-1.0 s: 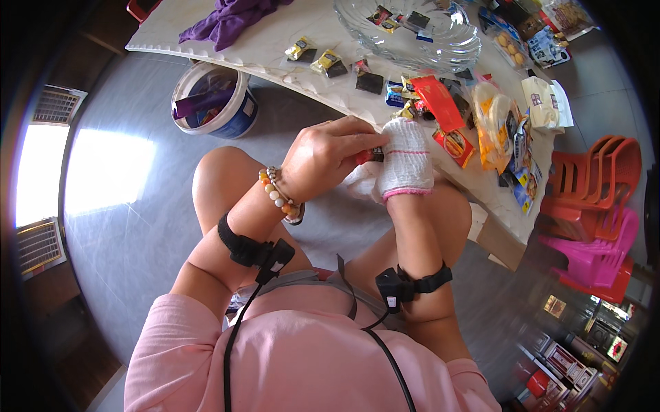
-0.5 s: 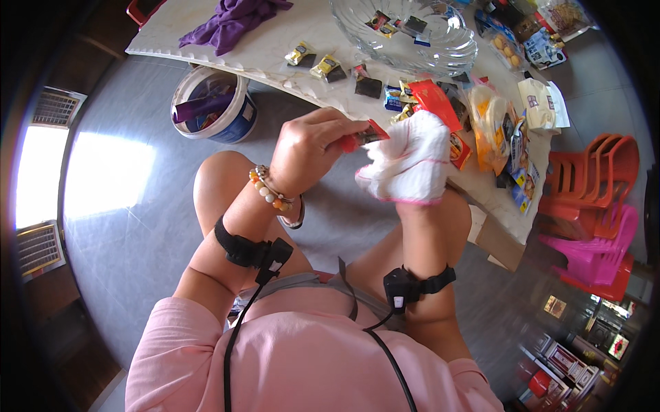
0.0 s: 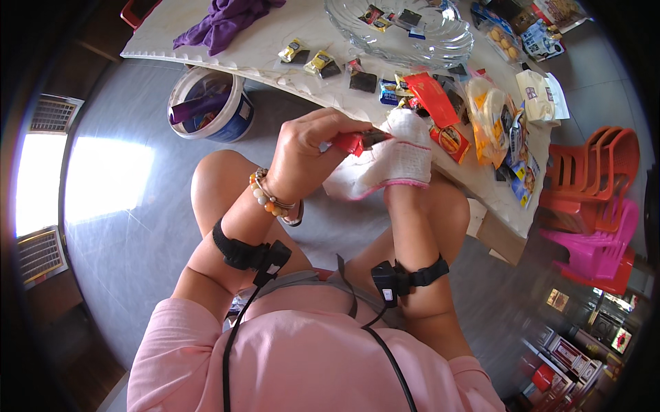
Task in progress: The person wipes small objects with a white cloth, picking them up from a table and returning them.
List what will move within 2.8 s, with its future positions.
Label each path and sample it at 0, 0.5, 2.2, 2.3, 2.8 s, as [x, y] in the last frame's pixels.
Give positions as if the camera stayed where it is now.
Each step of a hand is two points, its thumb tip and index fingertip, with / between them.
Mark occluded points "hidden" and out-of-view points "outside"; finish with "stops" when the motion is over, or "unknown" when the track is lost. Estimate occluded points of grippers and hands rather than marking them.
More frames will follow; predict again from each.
small red and black candy packet: [363, 140] [355, 152] [356, 137] [356, 137] [365, 127]
left hand: [353, 145]/[365, 127] [360, 161]/[363, 147] [367, 160]/[366, 138] [367, 157]/[366, 140] [351, 117]/[362, 119]
right hand: [379, 132]/[390, 126] [360, 151]/[368, 133] [359, 159]/[366, 135] [358, 160]/[365, 137] [379, 133]/[390, 127]

